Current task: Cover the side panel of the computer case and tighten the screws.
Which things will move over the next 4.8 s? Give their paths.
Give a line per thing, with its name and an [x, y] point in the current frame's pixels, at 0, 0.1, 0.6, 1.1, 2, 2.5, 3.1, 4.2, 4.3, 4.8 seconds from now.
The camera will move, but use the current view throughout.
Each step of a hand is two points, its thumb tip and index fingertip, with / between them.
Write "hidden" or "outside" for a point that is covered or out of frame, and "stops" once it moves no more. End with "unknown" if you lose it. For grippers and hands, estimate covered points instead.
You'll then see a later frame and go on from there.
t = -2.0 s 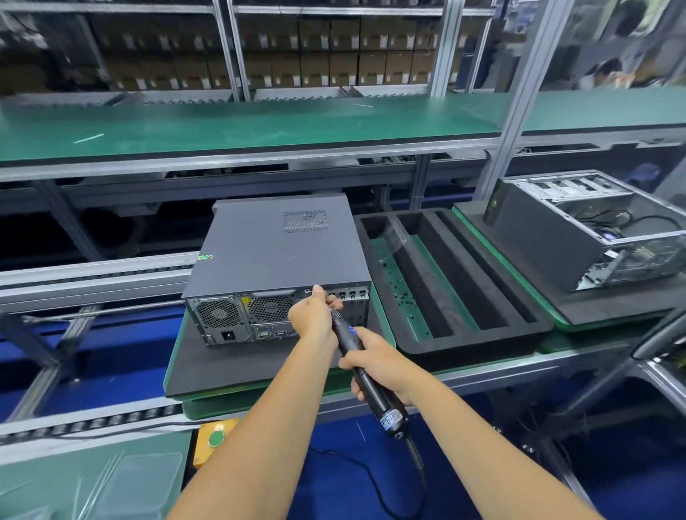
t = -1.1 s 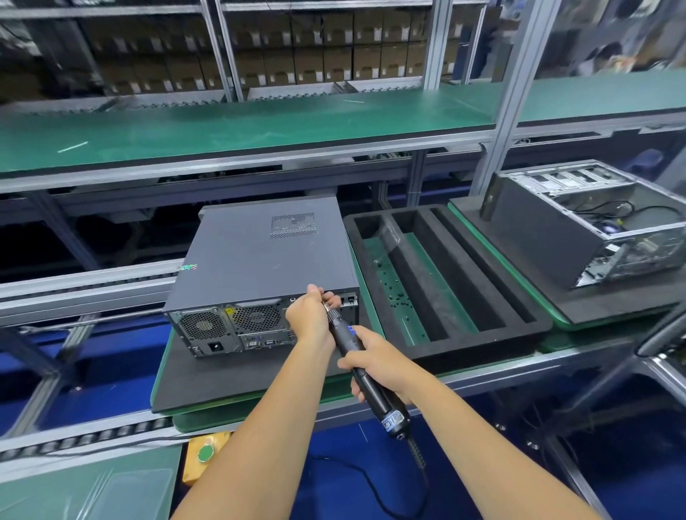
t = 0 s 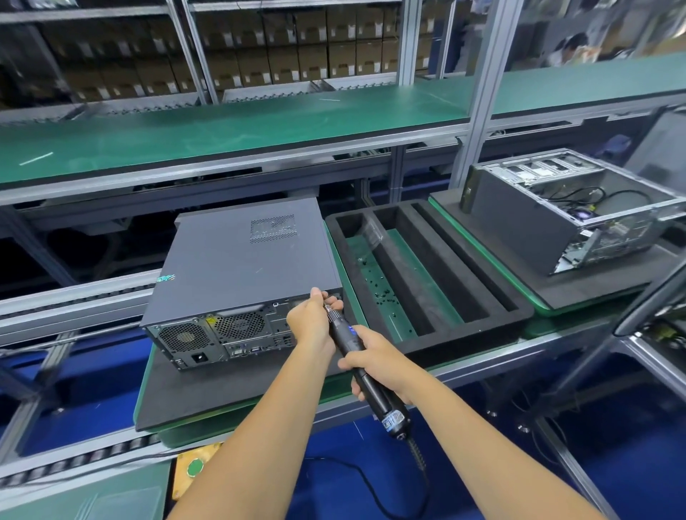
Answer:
black corded electric screwdriver: [364, 371] [370, 375] [367, 378] [360, 371] [358, 371] [353, 371] [358, 367] [352, 368] [350, 369] [345, 370]
left hand: [317, 291]/[327, 297] [323, 293]/[333, 300] [337, 306]/[339, 304] [332, 298]/[337, 299] [328, 306]/[333, 301] [339, 300]/[343, 303] [338, 300]/[343, 300] [329, 298]/[339, 298] [325, 300]/[336, 298] [332, 296]/[337, 298]
right hand: [338, 362]/[336, 341] [343, 365]/[342, 343] [339, 382]/[342, 349] [340, 383]/[337, 343] [336, 377]/[339, 345] [326, 379]/[339, 357] [375, 386]/[337, 356] [335, 394]/[351, 366] [332, 388]/[347, 369] [332, 381]/[335, 373]

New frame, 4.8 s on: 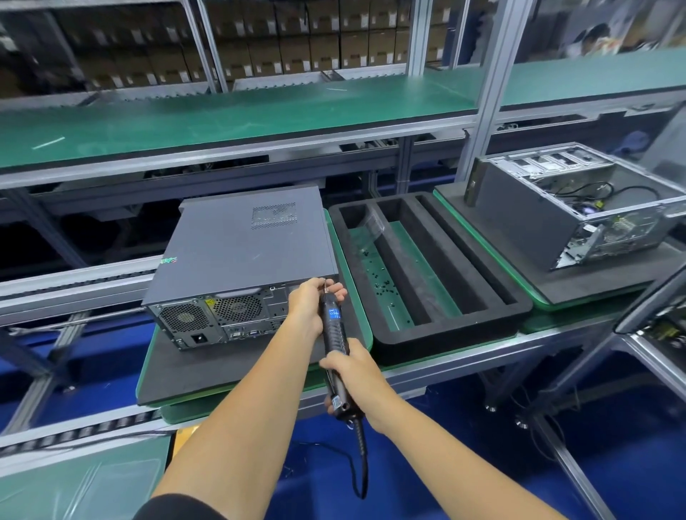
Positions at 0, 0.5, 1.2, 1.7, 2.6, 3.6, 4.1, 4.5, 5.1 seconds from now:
black corded electric screwdriver: [337, 353] [340, 351] [343, 352] [333, 351] [339, 348] [426, 275] [417, 259] [414, 255] [419, 254]
left hand: [327, 281]/[332, 283] [326, 287]/[330, 282] [326, 286]/[332, 283] [325, 284]/[332, 282] [328, 282]/[332, 283] [388, 268]/[396, 274] [393, 289]/[396, 294] [388, 287]/[390, 290] [373, 272]/[375, 272]
right hand: [322, 362]/[326, 355] [352, 384]/[328, 338] [318, 367]/[334, 348] [314, 349]/[318, 346] [314, 352]/[324, 342] [406, 277]/[413, 274] [406, 265]/[409, 262] [403, 261]/[408, 257] [410, 259]/[412, 255]

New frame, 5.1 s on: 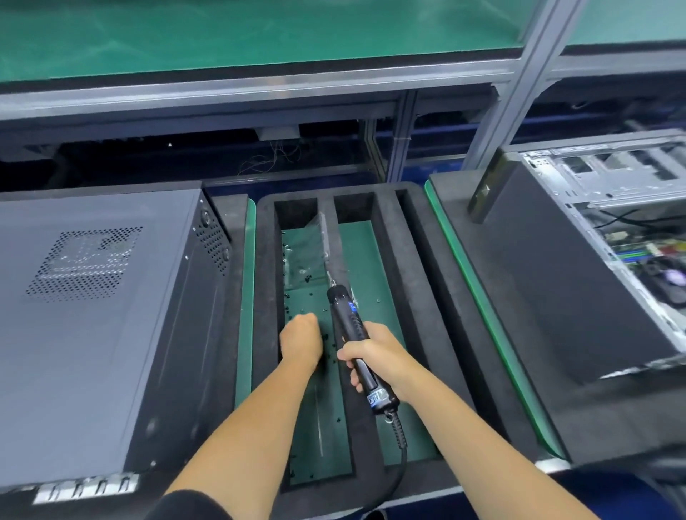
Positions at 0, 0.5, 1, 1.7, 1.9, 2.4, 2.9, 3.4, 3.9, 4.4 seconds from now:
black corded electric screwdriver: [360, 345] [356, 345] [136, 403] outside outside outside outside outside outside outside
left hand: [300, 331]/[306, 327] [303, 304]/[321, 309] [105, 201]/[110, 193] outside outside outside outside outside outside outside
right hand: [340, 356]/[348, 345] [333, 355]/[341, 341] [74, 430]/[110, 383] outside outside outside outside outside outside outside

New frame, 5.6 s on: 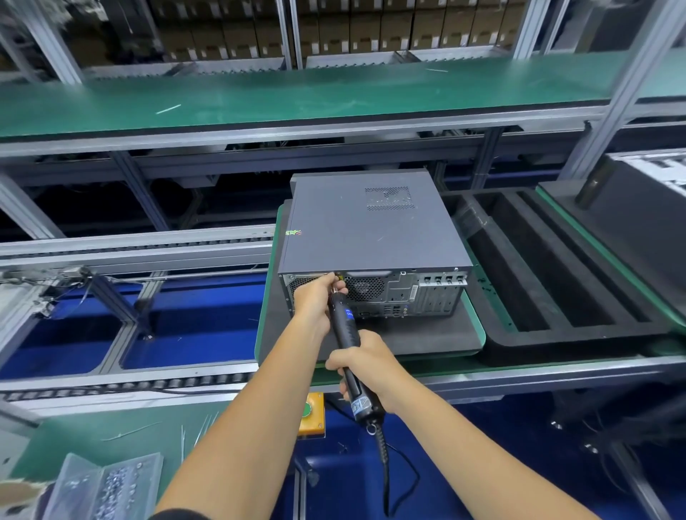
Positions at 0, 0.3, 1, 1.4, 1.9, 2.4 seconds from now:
black corded electric screwdriver: [353, 355] [350, 345] [406, 242] [490, 213] [481, 228] [452, 264]
left hand: [337, 276]/[340, 280] [324, 262]/[331, 271] [372, 163]/[404, 193] [464, 175]/[469, 185] [468, 189]/[472, 186] [450, 224]/[450, 229]
right hand: [327, 363]/[339, 346] [324, 356]/[336, 338] [384, 228]/[389, 235] [479, 186]/[474, 201] [469, 206]/[475, 218] [446, 243]/[443, 242]

